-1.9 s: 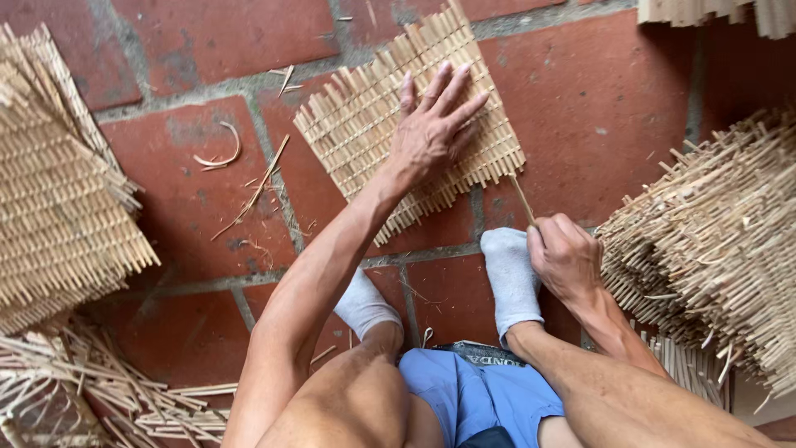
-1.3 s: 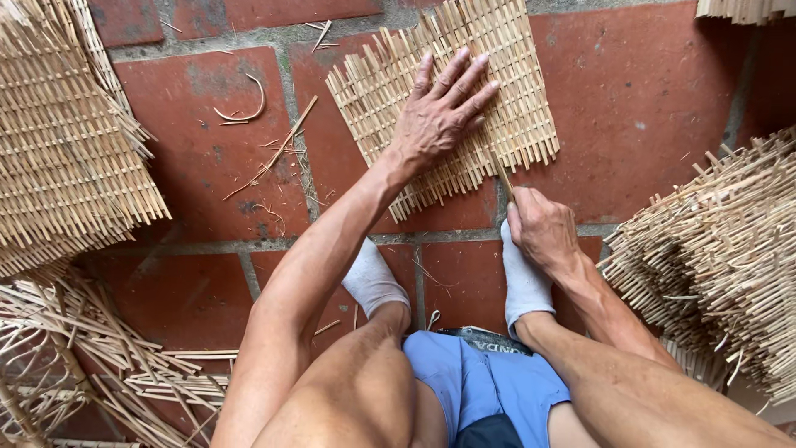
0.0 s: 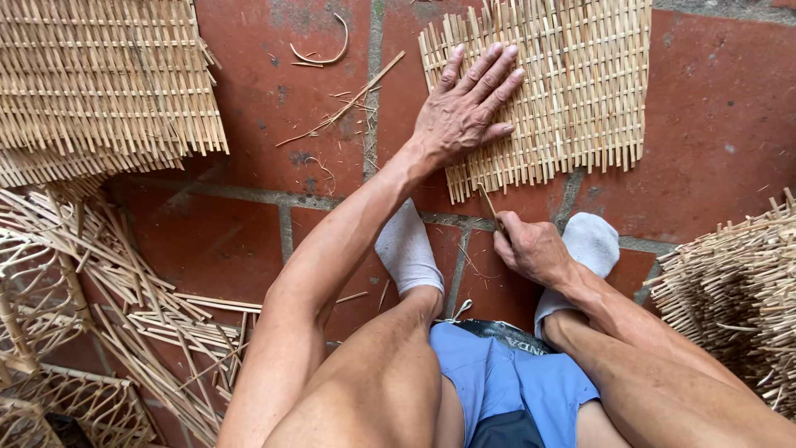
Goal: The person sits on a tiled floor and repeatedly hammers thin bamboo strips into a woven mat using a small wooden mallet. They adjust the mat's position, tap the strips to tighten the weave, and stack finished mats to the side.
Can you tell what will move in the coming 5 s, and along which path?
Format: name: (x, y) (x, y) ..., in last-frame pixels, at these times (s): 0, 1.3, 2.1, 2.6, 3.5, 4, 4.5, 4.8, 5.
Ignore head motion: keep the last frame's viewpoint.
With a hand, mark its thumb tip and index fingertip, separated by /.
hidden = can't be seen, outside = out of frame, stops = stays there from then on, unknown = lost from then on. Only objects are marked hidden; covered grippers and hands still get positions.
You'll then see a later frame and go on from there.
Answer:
flat bamboo stick tool: (493, 209) (520, 204) (548, 206) (547, 207) (530, 138) (552, 151) (565, 188) (637, 147) (639, 72)
woven bamboo mat with uneven edges: (537, 90) (525, 95) (517, 99) (517, 98) (521, 90) (521, 95) (518, 88) (513, 84) (515, 94)
left hand: (516, 129)/(522, 65) (528, 136)/(546, 84) (543, 134)/(556, 80) (542, 134)/(556, 81) (534, 119)/(556, 75) (537, 119)/(556, 74) (554, 175)/(547, 80) (552, 181)/(542, 79) (468, 153)/(435, 105)
right hand: (499, 233)/(504, 220) (521, 229)/(531, 220) (548, 232)/(558, 222) (550, 231)/(559, 222) (548, 150)/(553, 158) (557, 155)/(563, 166) (549, 218)/(551, 191) (625, 150)/(629, 127) (633, 91)/(640, 79)

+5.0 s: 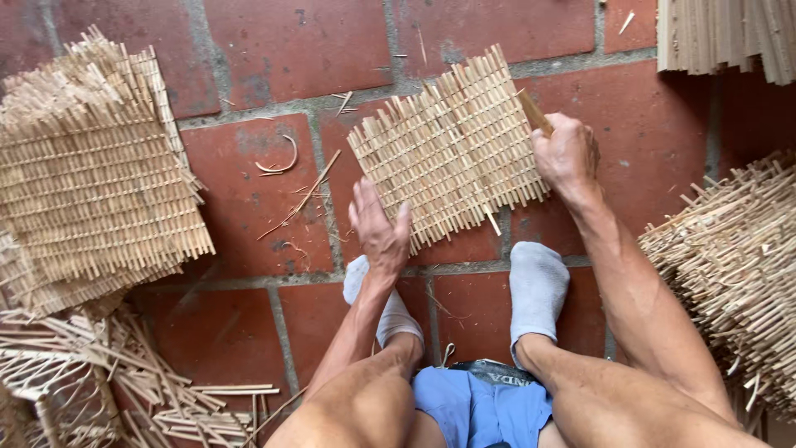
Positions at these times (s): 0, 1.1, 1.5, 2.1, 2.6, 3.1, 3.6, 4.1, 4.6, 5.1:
flat bamboo stick tool: (536, 115) outside (780, 341) (637, 252) (552, 199) (564, 196) (571, 193) (555, 210) (614, 209) (554, 188)
woven bamboo mat with uneven edges: (450, 152) (782, 281) stops
woven bamboo mat with short protruding ribs: (97, 187) (97, 187) (97, 187) (97, 187) (97, 187) outside outside outside (468, 178) (470, 181)
left hand: (417, 207)/(379, 175) (252, 215)/(228, 203) (16, 268)/(10, 267) (51, 200)/(31, 197) (49, 183)/(9, 170) (15, 196)/(18, 183) (9, 189)/outside (49, 186)/(51, 175) (386, 238)/(398, 218) (385, 224)/(390, 205)
right hand: (536, 130)/(540, 119) outside (549, 173)/(547, 162) unknown

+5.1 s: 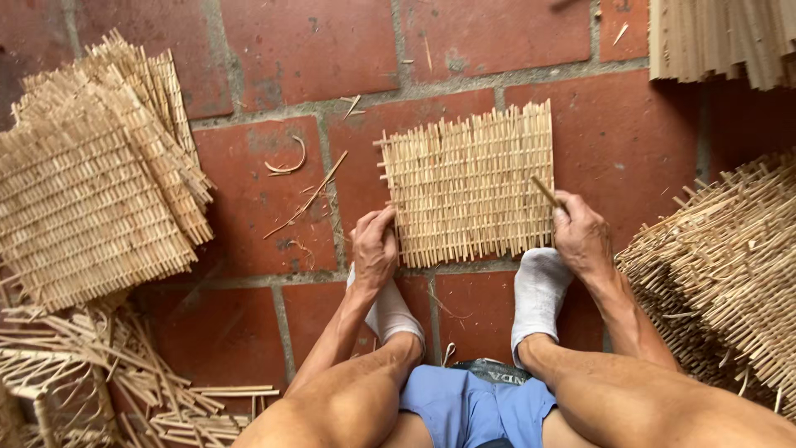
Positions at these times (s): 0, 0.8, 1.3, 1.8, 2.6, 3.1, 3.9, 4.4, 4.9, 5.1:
flat bamboo stick tool: (549, 194) (564, 137) (560, 136) (556, 133) (515, 137) (468, 139) (444, 142) (508, 122) (474, 144) (474, 145)
woven bamboo mat with short protruding ribs: (470, 187) (467, 201) (464, 199) (468, 196) (484, 187) (491, 186) (494, 183) (485, 187) stops
left hand: (388, 226)/(393, 208) (535, 221)/(539, 179) (533, 223)/(537, 180) (532, 223)/(533, 174) (509, 215)/(499, 165) (488, 211)/(467, 165) (487, 211)/(462, 165) (489, 210)/(469, 164) stops
right hand: (559, 202)/(558, 194) (552, 125)/(548, 125) (550, 128)/(546, 130) (540, 125)/(537, 128) (506, 131)/(500, 128) (459, 137)/(454, 132) (435, 140)/(431, 139) (496, 113)/(487, 114) (464, 139)/(461, 138) (466, 138)/(463, 142)

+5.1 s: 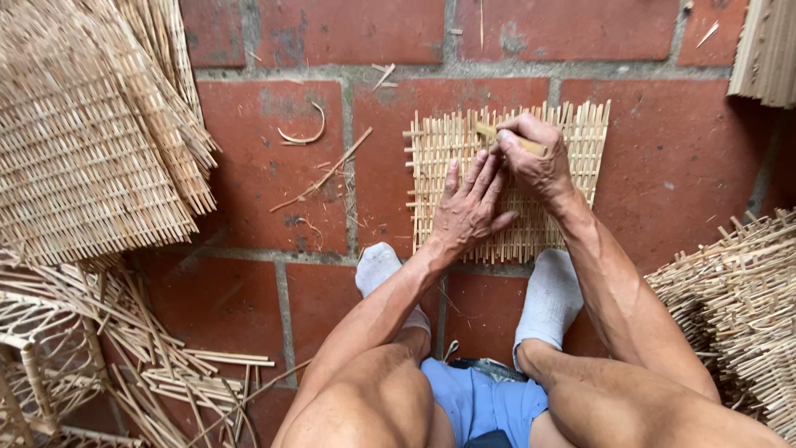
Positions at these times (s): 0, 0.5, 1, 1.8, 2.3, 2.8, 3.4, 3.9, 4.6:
flat bamboo stick tool: (512, 139) (483, 137) (560, 131) (557, 141) (635, 164) (612, 233) (567, 245) (572, 245) (533, 233)
woven bamboo mat with short protruding ribs: (506, 184) (509, 182) (500, 188) (496, 190) (495, 188) (492, 167) (487, 145) stops
left hand: (517, 214)/(502, 161) (510, 210)/(497, 163) (511, 217)/(504, 167) (542, 231)/(539, 171) (548, 236)/(553, 183) (542, 200)/(552, 150) (547, 183)/(567, 145) (539, 169)/(561, 136) (525, 177)/(543, 144)
right hand: (505, 131)/(500, 133) (471, 134)/(467, 130) (550, 120)/(540, 120) (549, 132)/(543, 134) (627, 149)/(623, 144) (590, 264)/(611, 221) (571, 269)/(580, 283) (568, 272)/(577, 283) (532, 256)/(545, 259)

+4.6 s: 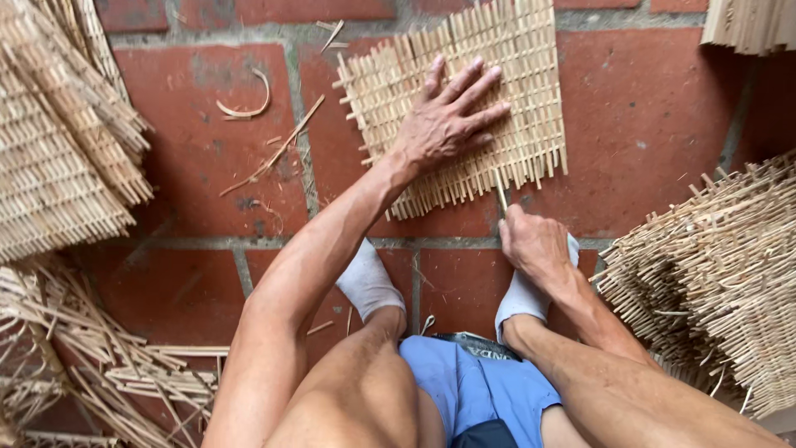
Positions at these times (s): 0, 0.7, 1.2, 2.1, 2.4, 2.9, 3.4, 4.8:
flat bamboo stick tool: (502, 198) (466, 206) (444, 216) (463, 215) (487, 211) (432, 220) (581, 96) (733, 312)
woven bamboo mat with short protruding ribs: (456, 108) (464, 103) (470, 98) (470, 98) (466, 103) (466, 105) (459, 108) (764, 282)
left hand: (492, 139)/(510, 102) (455, 144)/(459, 91) (455, 144)/(450, 85) (455, 144)/(456, 92) (449, 136)/(450, 92) (444, 141)/(445, 97) (374, 169)/(362, 144) (125, 214)/(86, 192)
right hand: (502, 221)/(515, 224) (466, 230)/(482, 229) (449, 242)/(462, 236) (463, 240)/(478, 237) (478, 242)/(487, 234) (436, 245)/(448, 237) (584, 124)/(575, 124) (693, 317)/(678, 317)

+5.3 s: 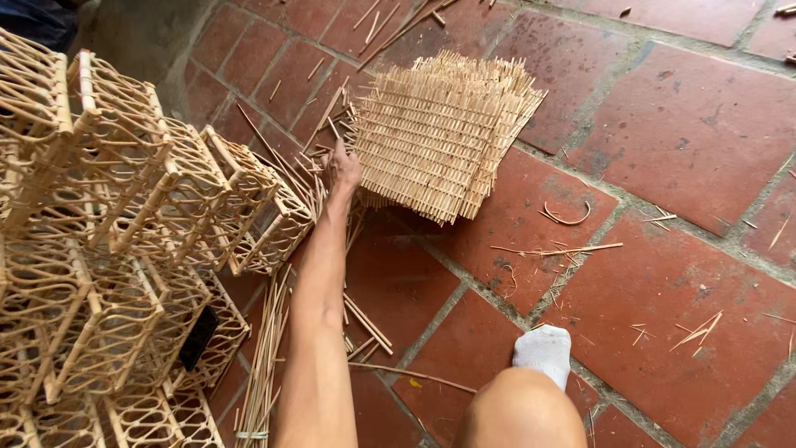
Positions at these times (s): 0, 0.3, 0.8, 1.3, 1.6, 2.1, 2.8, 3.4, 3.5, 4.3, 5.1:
woven bamboo mat with long protruding ribs: (420, 147) (420, 147) (416, 142) (763, 216) (680, 382) (655, 366) (664, 378) (712, 410) (734, 388) (730, 374) (701, 384)
left hand: (348, 153)/(339, 136) (359, 127)/(340, 112) (363, 118)/(359, 110) (615, 206)/(614, 198) (590, 313)/(616, 317) (553, 305)/(576, 304) (585, 316)/(582, 309) (597, 292)/(598, 287) (581, 297)/(590, 298) (637, 341)/(640, 331) outside

